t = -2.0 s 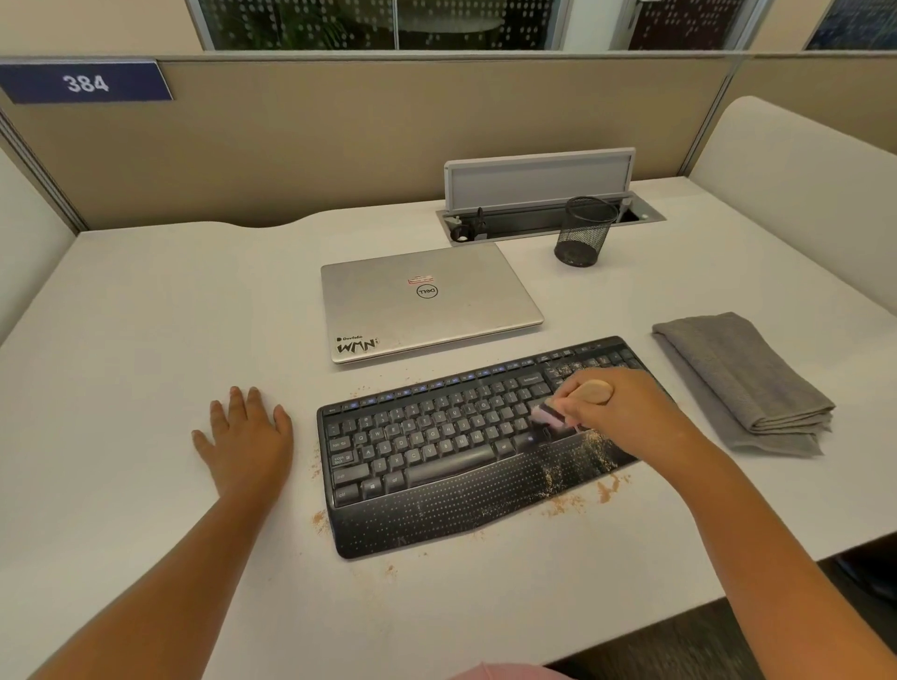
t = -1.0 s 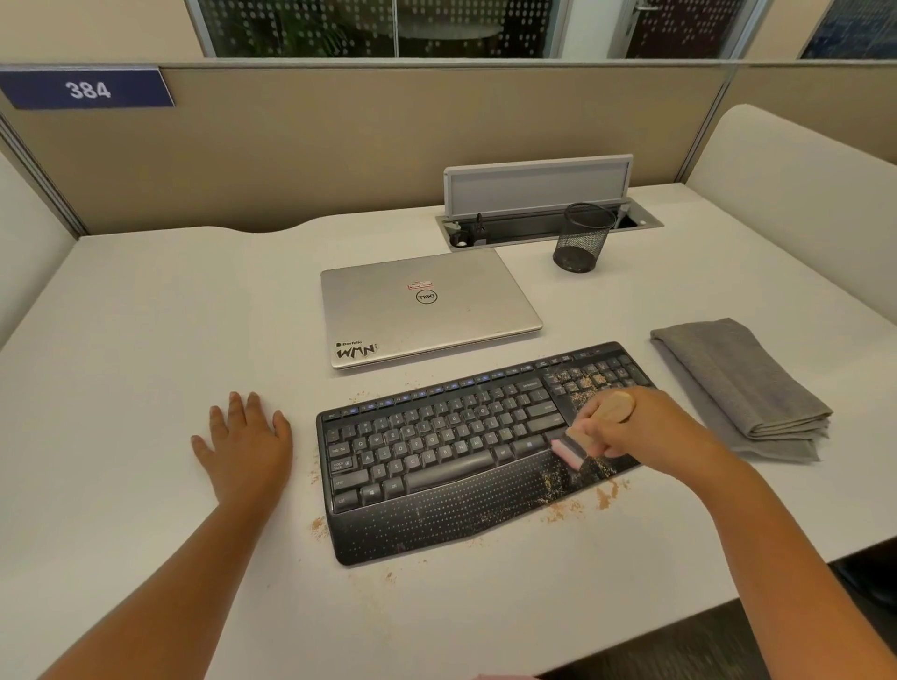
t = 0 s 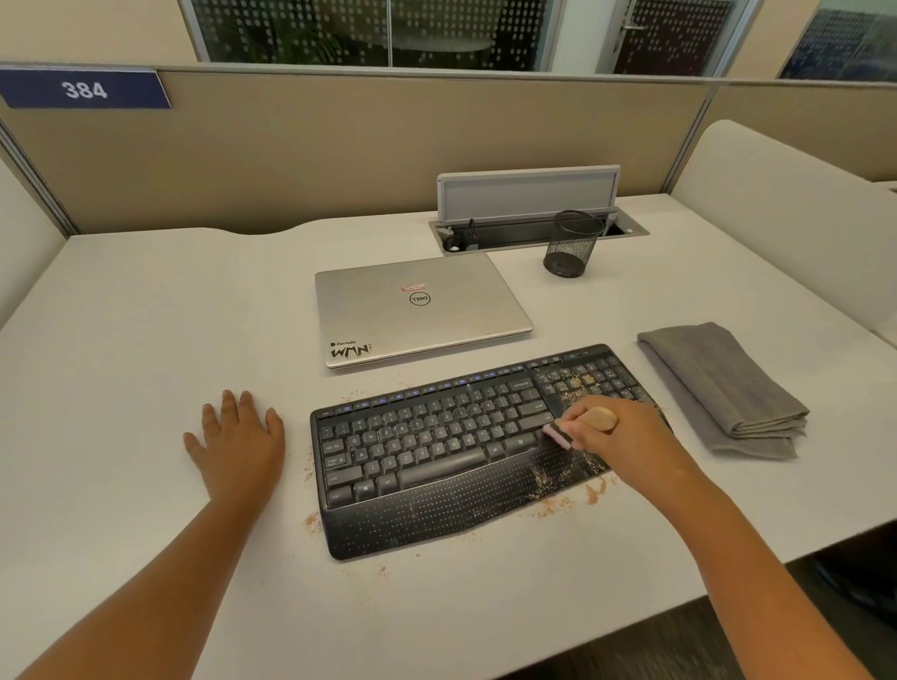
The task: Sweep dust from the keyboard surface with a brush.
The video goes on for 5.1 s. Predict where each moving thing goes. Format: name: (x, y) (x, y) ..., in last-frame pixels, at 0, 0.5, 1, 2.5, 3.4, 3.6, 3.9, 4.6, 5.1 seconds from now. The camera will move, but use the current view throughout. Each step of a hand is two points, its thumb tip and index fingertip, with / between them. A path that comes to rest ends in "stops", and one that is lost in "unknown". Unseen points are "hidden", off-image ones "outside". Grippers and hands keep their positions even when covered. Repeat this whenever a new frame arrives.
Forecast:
small wooden-handled brush with pink bristles: (577, 426) (571, 425) (525, 422) (402, 457) (328, 491) (337, 483) (391, 424) (456, 384) (434, 397)
right hand: (566, 420)/(560, 430) (557, 434)/(553, 425) (506, 413)/(523, 426) (394, 441)/(414, 462) (308, 493)/(344, 508) (319, 483)/(340, 493) (379, 416)/(394, 433) (441, 373)/(457, 392) (425, 380)/(442, 397)

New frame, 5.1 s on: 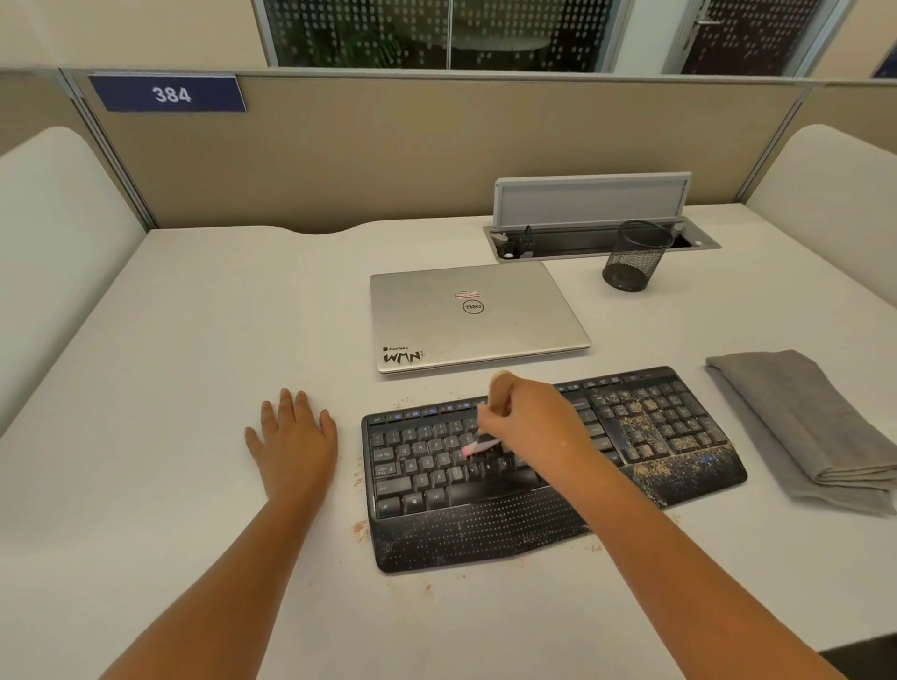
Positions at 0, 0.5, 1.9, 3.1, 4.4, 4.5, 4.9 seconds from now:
small wooden-handled brush with pink bristles: (491, 415) (439, 421) (423, 422) (439, 394) (628, 409) (639, 422) (651, 444)
right hand: (482, 397)/(499, 416) (429, 411)/(430, 411) (417, 415)/(430, 420) (437, 385)/(445, 386) (624, 379)/(633, 393) (633, 393)/(643, 408) (649, 416)/(657, 421)

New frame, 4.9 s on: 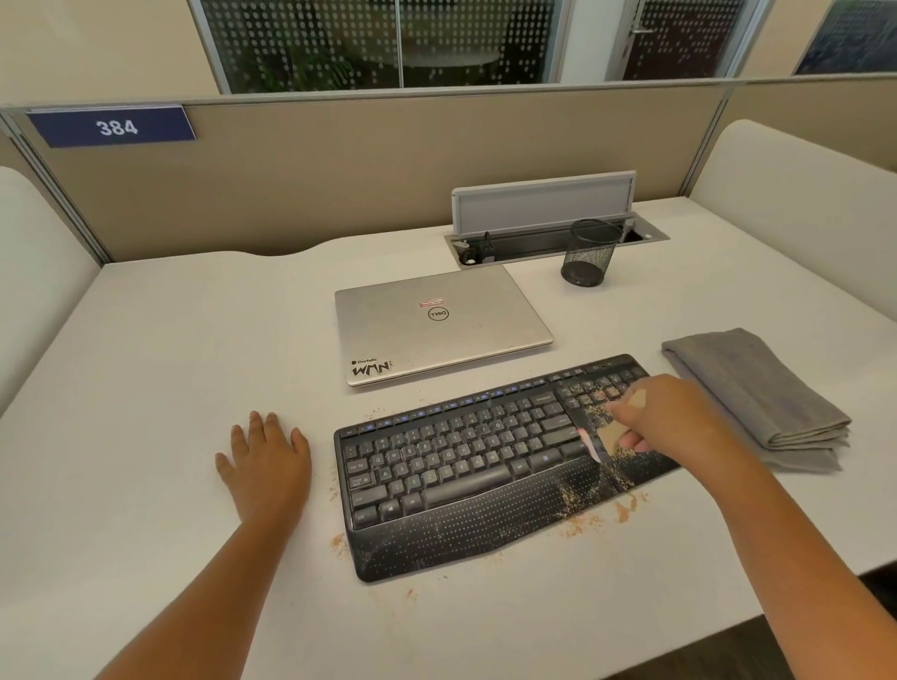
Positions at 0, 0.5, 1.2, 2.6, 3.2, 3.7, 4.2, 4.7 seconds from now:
small wooden-handled brush with pink bristles: (612, 428) (576, 453) (562, 466) (518, 460) (380, 548) (372, 574) (395, 592) (388, 597)
right hand: (608, 401)/(616, 405) (571, 437)/(571, 447) (553, 459)/(552, 463) (501, 449)/(514, 463) (361, 577)/(384, 562) (382, 654)/(387, 635) outside (417, 649)/(415, 639)

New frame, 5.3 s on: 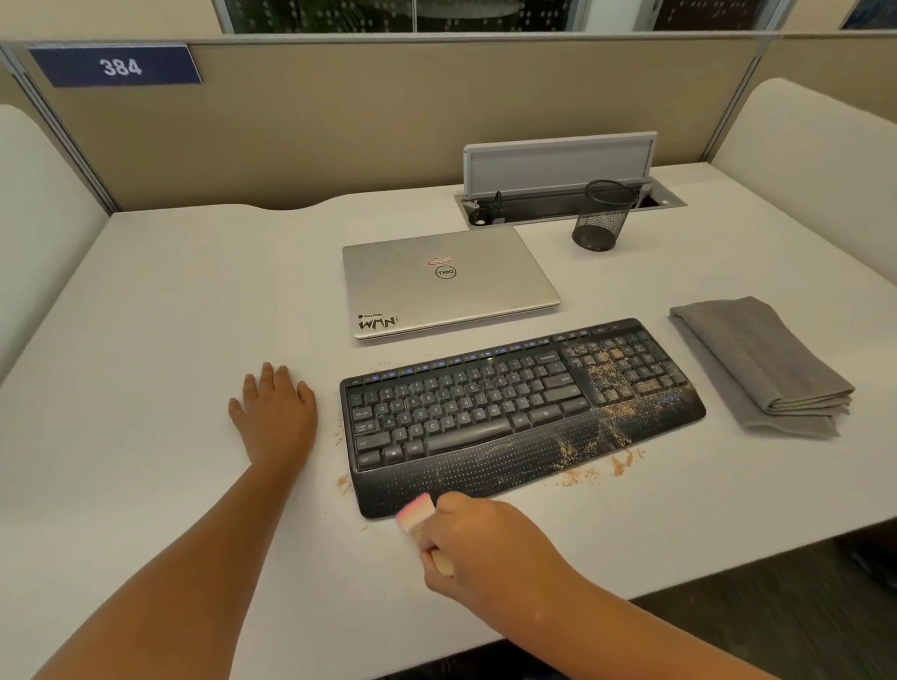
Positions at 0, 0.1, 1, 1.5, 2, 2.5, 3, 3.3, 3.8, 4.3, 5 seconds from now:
small wooden-handled brush with pink bristles: (428, 534) (435, 533) (470, 500) (504, 483) (517, 468) (420, 525) (576, 478) (513, 476) (577, 427) (547, 427) (557, 440)
right hand: (428, 554)/(427, 561) (428, 564)/(431, 562) (467, 500)/(460, 503) (499, 488)/(493, 488) (520, 477)/(513, 475) (424, 541)/(414, 534) (573, 502)/(560, 498) (526, 498)/(512, 498) (582, 445)/(574, 439) (526, 423)/(539, 432) (534, 436)/(544, 439)

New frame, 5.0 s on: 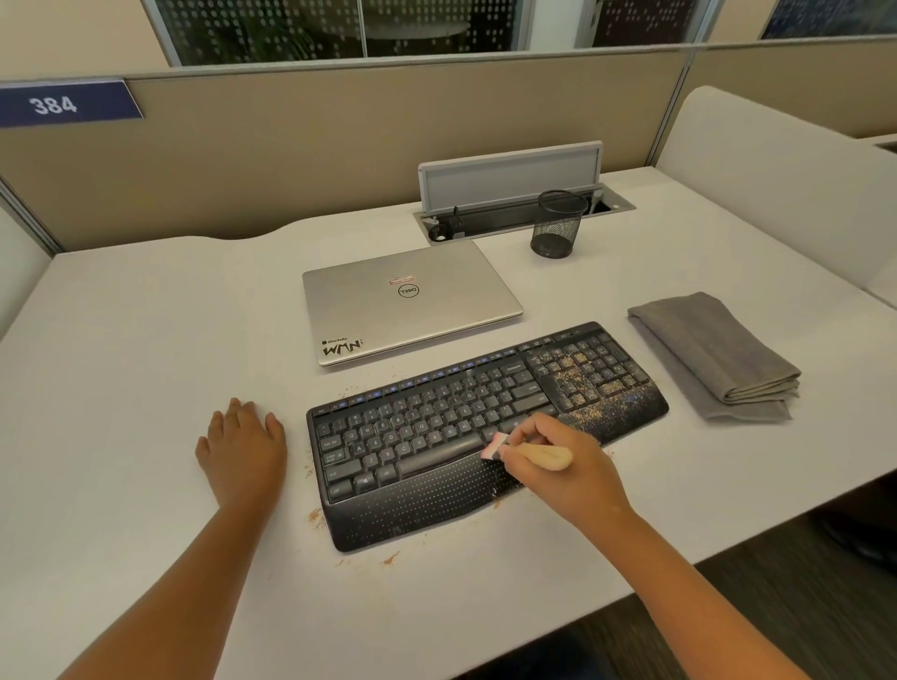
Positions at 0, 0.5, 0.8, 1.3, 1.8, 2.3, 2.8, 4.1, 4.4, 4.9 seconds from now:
small wooden-handled brush with pink bristles: (526, 451) (546, 485) (562, 495) (537, 515) (557, 530) (568, 481) (585, 452) (639, 482) (622, 443) (643, 441)
right hand: (503, 450)/(514, 451) (527, 481)/(543, 495) (533, 489)/(542, 498) (518, 518)/(530, 524) (537, 523)/(551, 531) (548, 483)/(561, 493) (563, 450)/(566, 450) (617, 472)/(623, 485) (597, 428)/(599, 437) (615, 432)/(623, 445)

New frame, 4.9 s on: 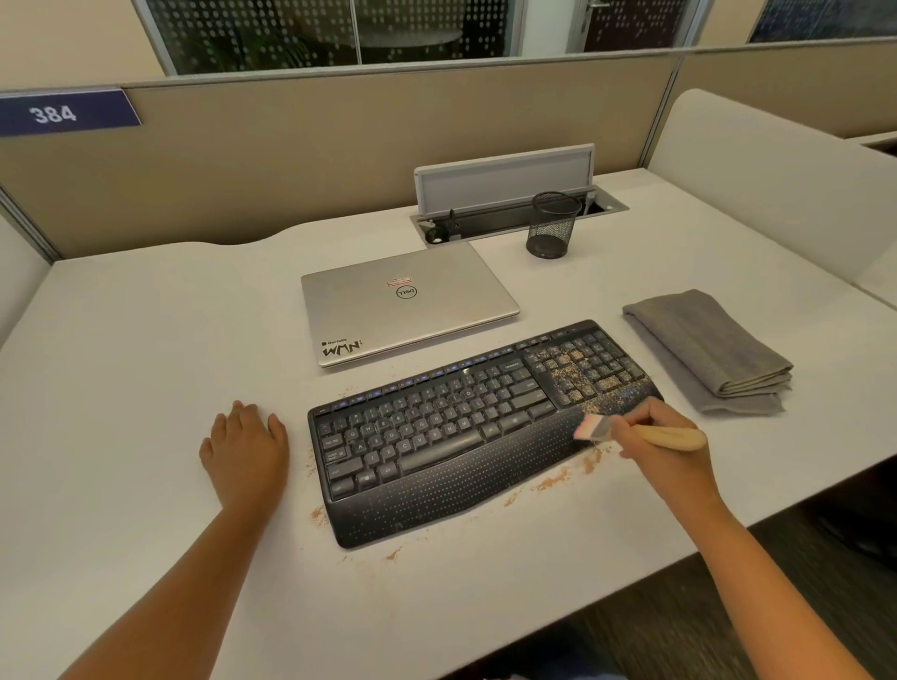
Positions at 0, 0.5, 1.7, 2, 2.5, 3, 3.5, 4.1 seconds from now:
small wooden-handled brush with pink bristles: (639, 433) (556, 426) (501, 413) (495, 408) (461, 408) (433, 428) (417, 444) (506, 407)
right hand: (612, 425)/(619, 438) (524, 426)/(544, 435) (485, 391)/(490, 410) (481, 397)/(487, 417) (435, 411)/(440, 426) (420, 425)/(443, 441) (397, 443)/(420, 454) (501, 408)/(502, 409)

